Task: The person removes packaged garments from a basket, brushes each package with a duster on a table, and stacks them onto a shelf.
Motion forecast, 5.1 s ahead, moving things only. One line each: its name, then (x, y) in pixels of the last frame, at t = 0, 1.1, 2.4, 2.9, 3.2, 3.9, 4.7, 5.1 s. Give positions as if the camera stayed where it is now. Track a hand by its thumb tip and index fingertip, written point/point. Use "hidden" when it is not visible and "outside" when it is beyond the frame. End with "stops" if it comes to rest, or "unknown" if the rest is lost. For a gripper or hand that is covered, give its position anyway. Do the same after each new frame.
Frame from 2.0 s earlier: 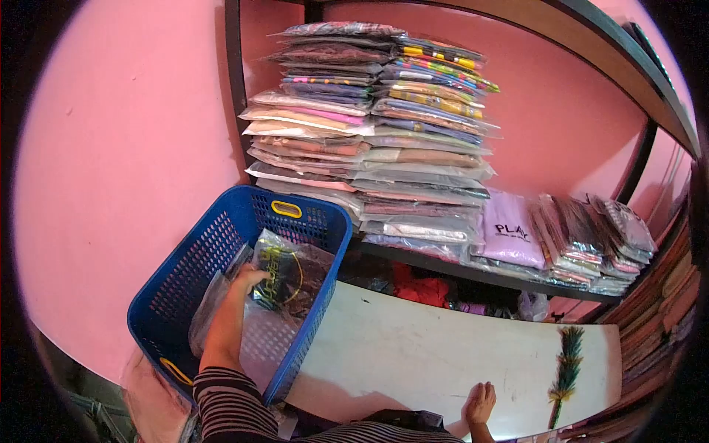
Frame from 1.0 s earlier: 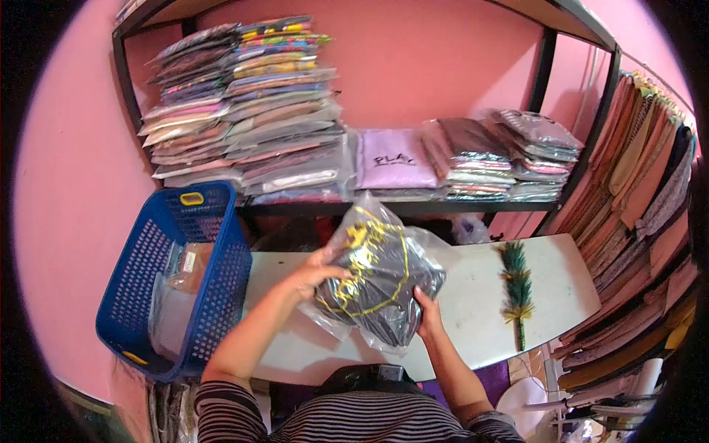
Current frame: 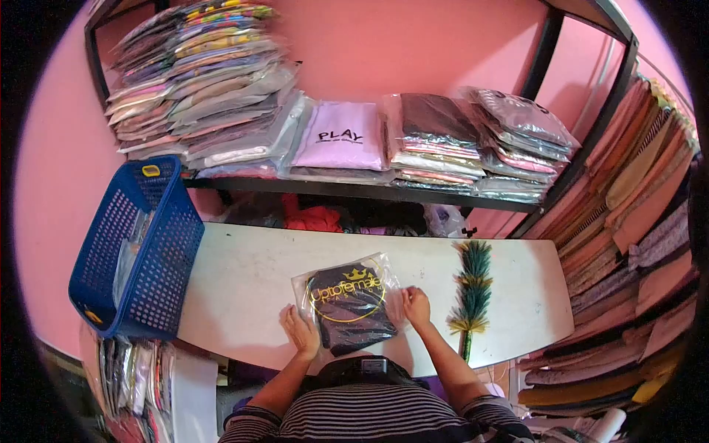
black garment in clear bag with yellow logo: (349, 306) (370, 303) (372, 304) (368, 305) (369, 302) (385, 294) stops
green feather duster: (471, 296) (471, 296) (438, 285) (468, 286) (468, 286) (467, 285) (431, 274) (452, 286)
left hand: (316, 315)/(299, 304) (353, 338)/(332, 312) unknown
right hand: (403, 289)/(406, 294) (398, 332)/(414, 304) (452, 324)/(457, 325) (419, 283)/(437, 268) (407, 269)/(408, 266) (463, 321)/(476, 308) (449, 323)/(451, 318) (464, 324)/(468, 323)

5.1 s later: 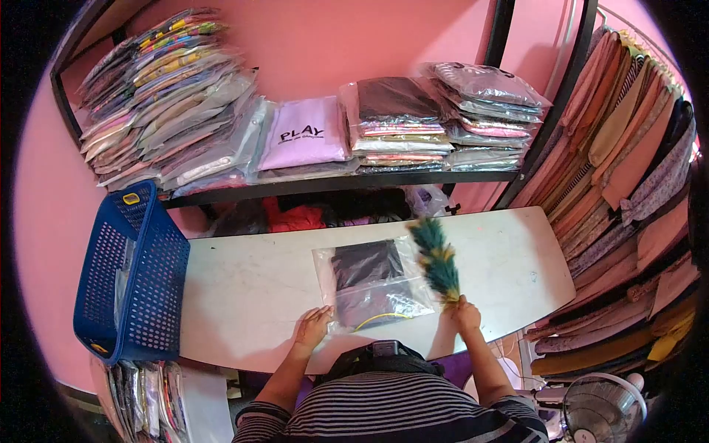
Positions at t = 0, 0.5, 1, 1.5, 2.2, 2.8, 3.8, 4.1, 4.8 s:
black garment in clear bag with yellow logo: (371, 284) (369, 281) (370, 293) (367, 294) (369, 296) (334, 266) (305, 128) (301, 123) (303, 130)
green feather duster: (438, 266) (452, 264) (452, 264) (441, 263) (449, 269) stops
left hand: (327, 319)/(332, 311) (325, 315)/(328, 309) (311, 273)/(308, 271) (323, 291)/(311, 285) (335, 292)/(321, 291) (295, 255)/(296, 251) (286, 130)/(280, 123) (294, 139)/(289, 123) (257, 225)/(259, 200)
right hand: (456, 304)/(461, 302) (429, 301)/(425, 298) (419, 240)/(425, 232) (453, 309)/(458, 306) (419, 329)/(435, 320) (358, 296)/(372, 283) (313, 135)/(320, 138) (314, 125)/(339, 112) (331, 264)/(347, 246)

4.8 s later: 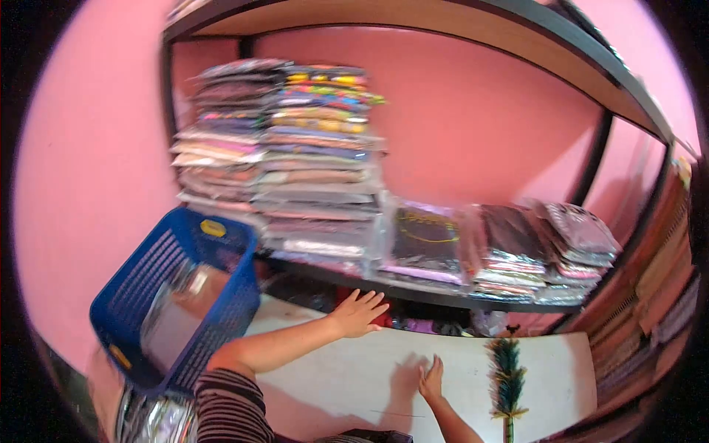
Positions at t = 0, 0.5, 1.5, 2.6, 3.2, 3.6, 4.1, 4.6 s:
green feather duster: (506, 385) (506, 385) (506, 385) (506, 385) (506, 385) (509, 380) (482, 373) (443, 415)
peach garment in clear bag: (202, 290) (202, 290) (213, 294) (399, 387) (414, 386) stops
left hand: (379, 327)/(386, 304) (197, 282)/(197, 277) (221, 304)/(220, 302) (363, 406)/(378, 404) (373, 412)/(364, 414) (370, 425)/(367, 426) (369, 426)/(367, 427) (369, 420)/(367, 419)
right hand: (418, 368)/(436, 355) (380, 400)/(398, 383) (362, 400)/(381, 382) (420, 386)/(426, 368) (435, 420)/(445, 410) (504, 419)/(515, 416) (477, 412)/(481, 414) (485, 436)/(485, 432)

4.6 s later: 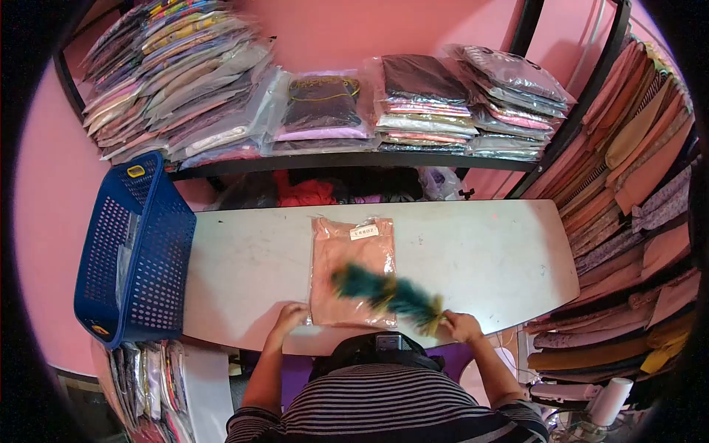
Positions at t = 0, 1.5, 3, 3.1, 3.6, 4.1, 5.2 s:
green feather duster: (390, 296) (360, 286) (475, 258) stops
peach garment in clear bag: (353, 271) (367, 265) (365, 267) (365, 270) (310, 139) (317, 94) (314, 97)
left hand: (309, 311)/(309, 311) (326, 319)/(316, 309) (335, 298)/(333, 289) (333, 297)/(334, 286) (239, 164)/(244, 129) (281, 118)/(272, 97) (223, 316)/(218, 304)
right hand: (442, 321)/(444, 315) (417, 304)/(418, 296) (392, 295)/(406, 279) (389, 298)/(394, 279) (366, 169)/(374, 117) (354, 102)/(368, 81) (388, 311)/(385, 312)

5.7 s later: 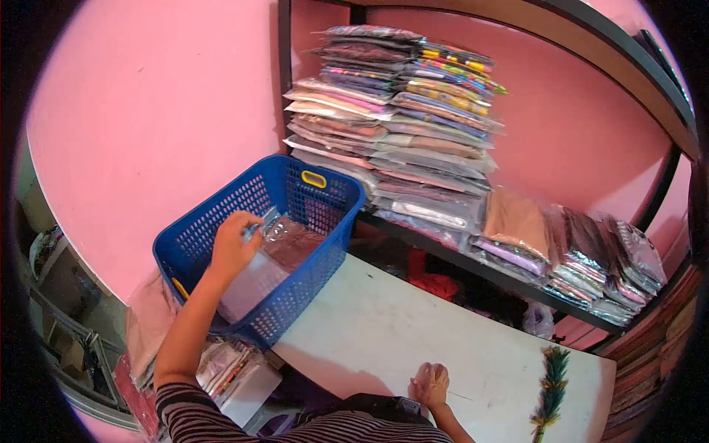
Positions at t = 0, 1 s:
left hand: (258, 231)/(259, 222) (261, 275)/(274, 263)

